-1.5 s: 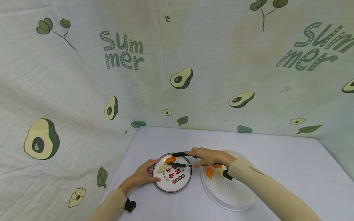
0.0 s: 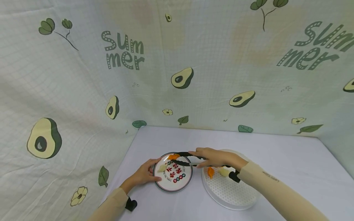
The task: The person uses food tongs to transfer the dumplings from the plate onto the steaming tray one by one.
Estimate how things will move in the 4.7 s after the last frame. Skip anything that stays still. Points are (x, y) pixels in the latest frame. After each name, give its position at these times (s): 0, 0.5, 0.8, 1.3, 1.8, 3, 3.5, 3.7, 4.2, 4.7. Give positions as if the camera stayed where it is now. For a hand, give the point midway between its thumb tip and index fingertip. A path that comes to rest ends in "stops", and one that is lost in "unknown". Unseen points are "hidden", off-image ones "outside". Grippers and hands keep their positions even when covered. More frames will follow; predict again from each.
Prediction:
black and steel food tongs: (202, 160) (217, 162) (236, 166) (260, 175) (270, 180) (269, 181) (268, 178) (266, 174) (238, 168) (209, 164)
orange dumpling: (174, 157) (187, 156) (203, 157) (227, 161) (236, 165) (240, 169) stops
right hand: (193, 162) (211, 164) (229, 165) (253, 173) (263, 178) (263, 181) (261, 175) (258, 171) (233, 166) (203, 165)

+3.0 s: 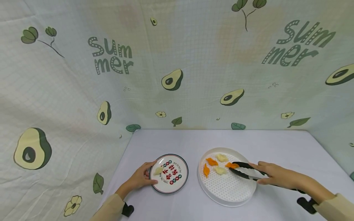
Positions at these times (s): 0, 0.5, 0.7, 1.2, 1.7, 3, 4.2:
black and steel food tongs: (261, 176) (260, 173) (257, 169) (230, 165) (203, 163) (183, 167) (194, 166)
pale cream dumpling: (158, 171) (158, 171) (158, 171) (158, 171) (158, 171) (158, 171) (166, 166)
right hand: (256, 176) (253, 171) (249, 167) (225, 163) (197, 165) (177, 171) (187, 168)

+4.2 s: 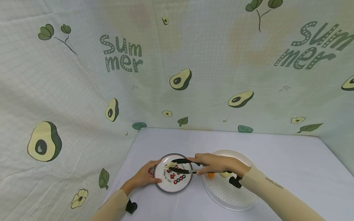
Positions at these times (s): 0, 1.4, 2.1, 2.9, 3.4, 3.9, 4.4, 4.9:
black and steel food tongs: (199, 167) (252, 183) (264, 195) (264, 192) (242, 186) (218, 185) (196, 184) (187, 188)
pale cream dumpling: (171, 165) (215, 172) (228, 184) stops
right hand: (192, 169) (245, 182) (258, 195) (255, 189) (238, 180) (214, 182) (194, 180) (184, 186)

